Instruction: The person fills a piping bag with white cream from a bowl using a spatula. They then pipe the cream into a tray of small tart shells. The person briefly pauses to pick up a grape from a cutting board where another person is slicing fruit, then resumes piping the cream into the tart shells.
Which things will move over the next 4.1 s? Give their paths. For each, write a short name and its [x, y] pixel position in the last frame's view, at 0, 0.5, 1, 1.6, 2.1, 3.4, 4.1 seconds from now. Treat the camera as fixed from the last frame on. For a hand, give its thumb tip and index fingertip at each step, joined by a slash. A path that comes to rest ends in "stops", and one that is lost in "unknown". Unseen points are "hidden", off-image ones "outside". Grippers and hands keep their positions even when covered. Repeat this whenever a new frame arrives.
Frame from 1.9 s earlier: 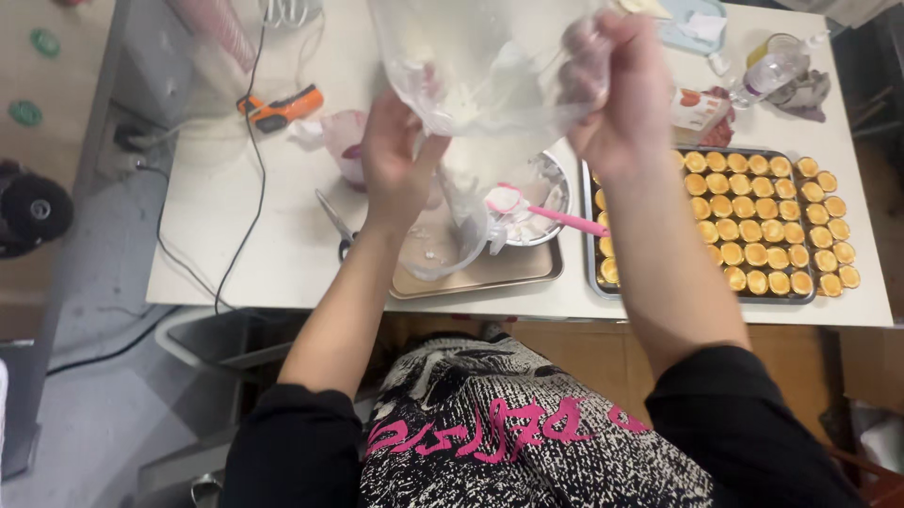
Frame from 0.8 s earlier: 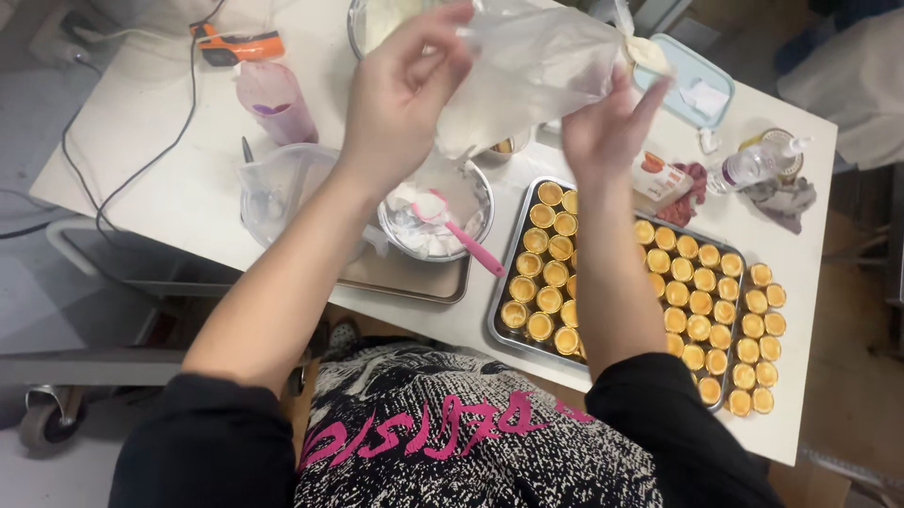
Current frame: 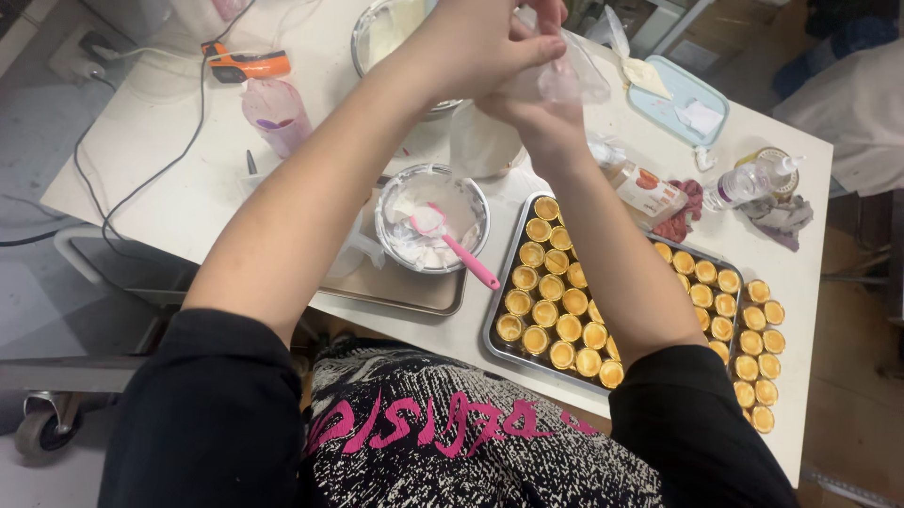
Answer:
clear piping bag of white cream: [501, 113] [484, 140] [492, 133] [495, 126] [507, 127] [480, 119] [486, 124]
left hand: [558, 43]/[543, 19] [518, 158]/[505, 106] [517, 130]/[488, 106] [527, 97]/[528, 80] [517, 130]/[519, 114] [495, 107]/[481, 89] [516, 133]/[508, 109]
right hand: [496, 98]/[517, 24] [506, 104]/[472, 87] [484, 164]/[479, 64] [489, 59]/[487, 54] [529, 54]/[525, 74] [457, 146]/[459, 119] [461, 151]/[463, 123]

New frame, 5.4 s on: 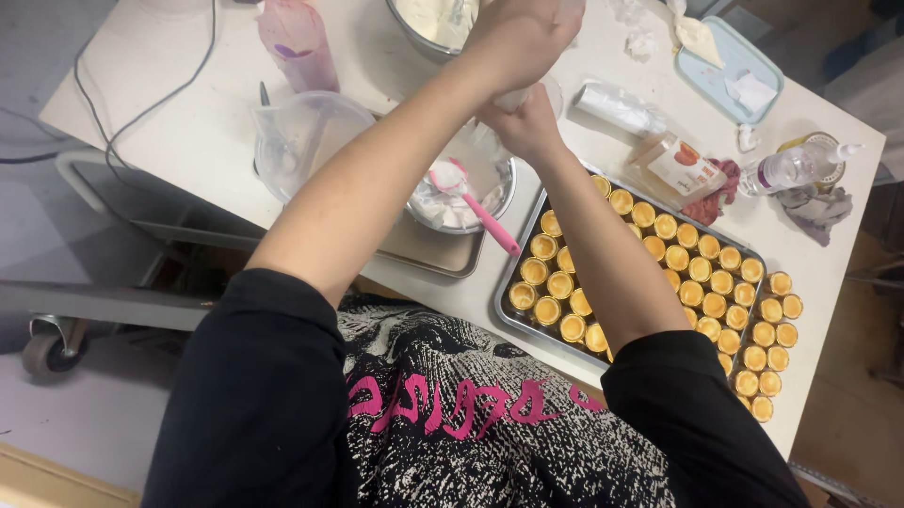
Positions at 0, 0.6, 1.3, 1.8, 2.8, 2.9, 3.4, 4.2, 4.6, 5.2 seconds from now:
clear piping bag of white cream: [520, 92] [563, 148] [547, 172] [547, 177] [629, 368] [632, 360] [650, 351] [590, 340] [582, 338] [580, 337]
pink spatula: [476, 207] [476, 207] [476, 207] [476, 207] [476, 207] [476, 207] [465, 221] [459, 228] stops
left hand: [582, 13]/outside [416, 262]/[422, 240] [377, 271]/[381, 254] [353, 268]/[363, 252] [483, 313]/[489, 302] [492, 309]/[497, 290] [492, 266]/[493, 246] [542, 328]/[552, 334] [536, 318]/[551, 333] [536, 319]/[550, 336]
right hand: [478, 104]/[476, 92] [583, 104]/[555, 123] [584, 135]/[562, 149] [594, 146]/[568, 157] [700, 386]/[674, 372] [700, 373]/[671, 362] [710, 342]/[692, 346] [653, 339]/[618, 338] [645, 341]/[615, 348] [643, 336]/[616, 346]

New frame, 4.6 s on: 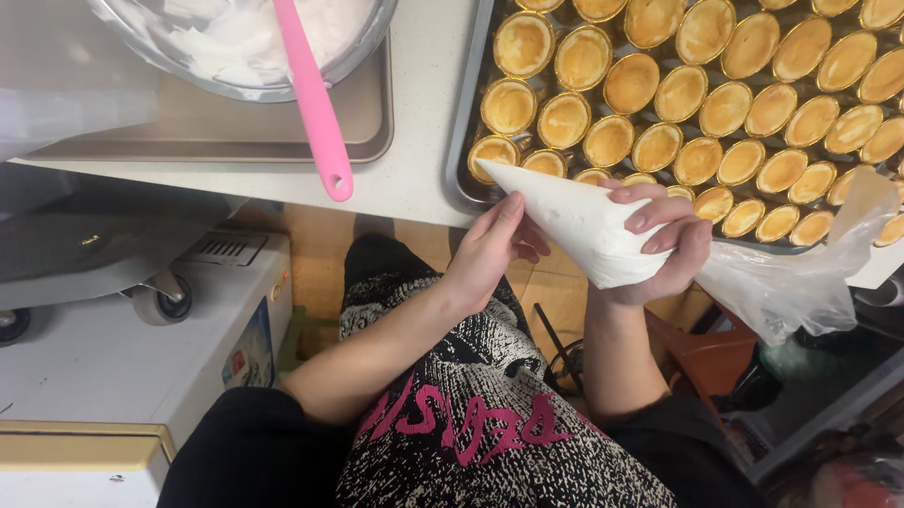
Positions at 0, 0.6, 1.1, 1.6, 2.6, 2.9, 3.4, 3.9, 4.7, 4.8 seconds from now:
clear piping bag of white cream: [593, 226] [591, 222] [599, 222] [600, 224] [606, 229] [608, 229] [610, 232] [613, 229] [621, 235] [621, 237]
left hand: [514, 198]/[543, 212] [516, 196]/[543, 213] [521, 193]/[548, 210] [526, 197]/[550, 215] [533, 202]/[557, 224] [535, 200]/[560, 222] [539, 207]/[563, 230] [544, 198]/[569, 223] [547, 205]/[574, 226] [548, 206]/[573, 228]
right hand: [712, 231]/[652, 245] [711, 220]/[654, 240] [713, 216]/[661, 237] [717, 216]/[666, 236] [723, 221]/[674, 240] [725, 217]/[675, 237] [730, 218]/[680, 240] [734, 224]/[681, 241] [740, 229]/[689, 247] [741, 232]/[689, 248]

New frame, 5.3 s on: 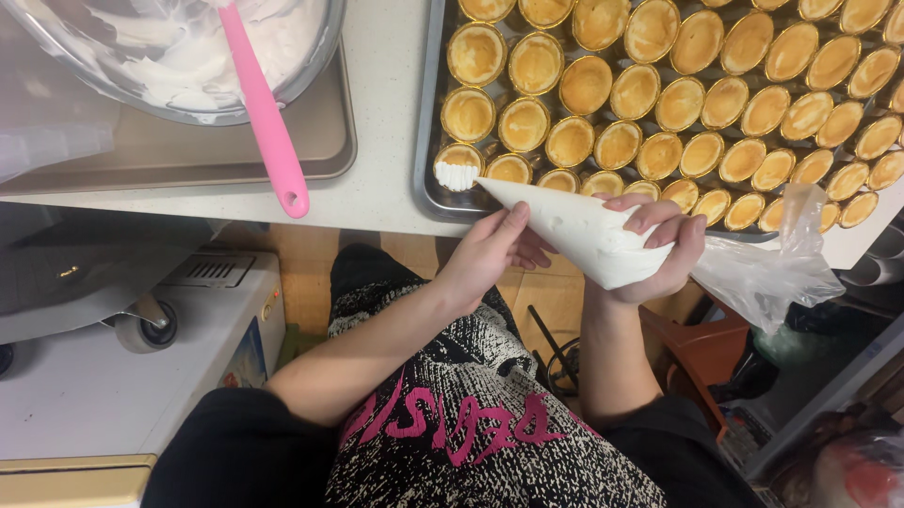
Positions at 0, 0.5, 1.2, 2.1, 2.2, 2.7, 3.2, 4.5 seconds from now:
clear piping bag of white cream: [590, 231] [597, 232] [603, 234] [603, 230] [604, 238] [604, 233] stops
left hand: [519, 203]/[548, 228] [525, 201]/[549, 226] [536, 207]/[560, 230] [536, 205]/[561, 226] [537, 212]/[562, 233] [539, 206]/[563, 230] [544, 207]/[567, 230] [550, 209]/[572, 236]
right hand: [706, 226]/[658, 242] [708, 228]/[662, 242] [718, 232]/[665, 250] [717, 226]/[670, 245] [716, 228]/[671, 247] [715, 226]/[670, 246] [719, 229]/[674, 249] [724, 235]/[678, 252]

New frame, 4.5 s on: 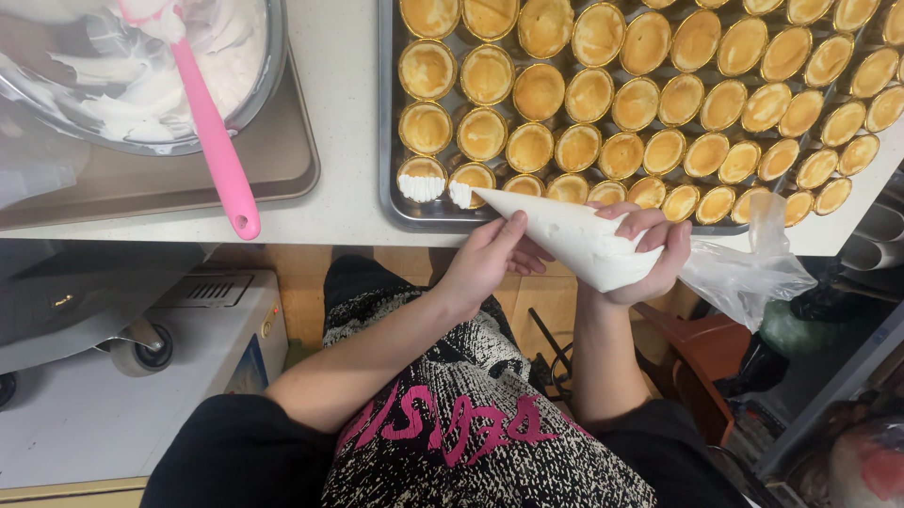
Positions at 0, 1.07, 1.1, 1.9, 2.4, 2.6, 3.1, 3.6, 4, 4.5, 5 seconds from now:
clear piping bag of white cream: [579, 237] [589, 248] [590, 248] [597, 241] [599, 242] [601, 248] [589, 210] [523, 181] [525, 176] [529, 175] [535, 181]
left hand: [517, 214]/[543, 239] [528, 222]/[553, 246] [528, 221]/[553, 245] [535, 214]/[557, 241] [536, 214]/[558, 241] [540, 223]/[562, 245] [515, 200]/[540, 205] [463, 171]/[497, 171] [466, 165]/[502, 175] [471, 166]/[504, 177] [478, 175]/[509, 186]
right hand: [689, 231]/[645, 249] [699, 239]/[656, 259] [700, 239]/[656, 259] [708, 238]/[661, 256] [708, 241]/[663, 256] [713, 244]/[670, 259] [718, 191]/[665, 213] [649, 161]/[597, 184] [648, 144]/[597, 174] [652, 143]/[604, 171] [657, 149]/[611, 178]

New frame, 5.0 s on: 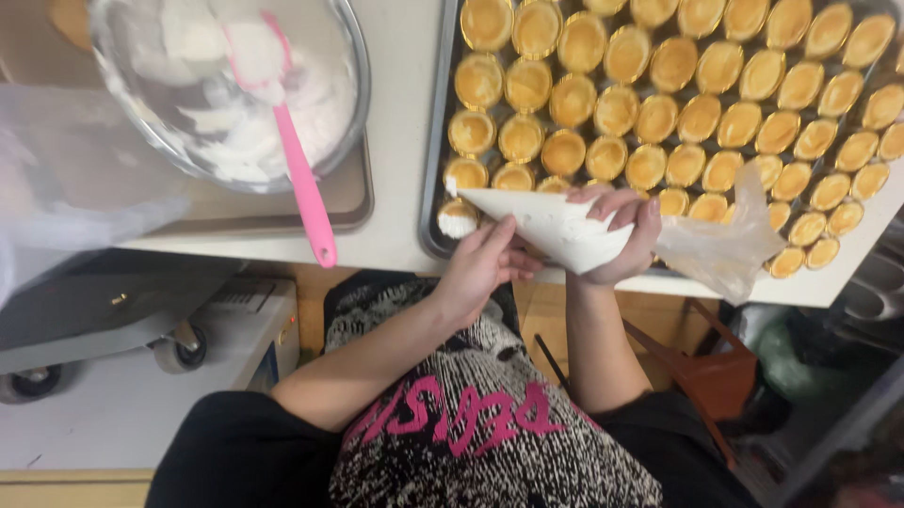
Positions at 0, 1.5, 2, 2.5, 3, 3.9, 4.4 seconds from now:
clear piping bag of white cream: [557, 226] [569, 224] [573, 221] [575, 227] [576, 232] [582, 232] [590, 271]
left hand: [508, 217]/[533, 228] [521, 215]/[543, 227] [525, 212]/[547, 226] [528, 217]/[551, 233] [530, 224]/[552, 239] [537, 220]/[559, 239] [545, 261]/[566, 274]
right hand: [662, 209]/[622, 228] [674, 207]/[636, 222] [680, 206]/[639, 222] [681, 212]/[642, 225] [683, 218]/[643, 233] [690, 222]/[650, 235] [694, 270]/[653, 279]

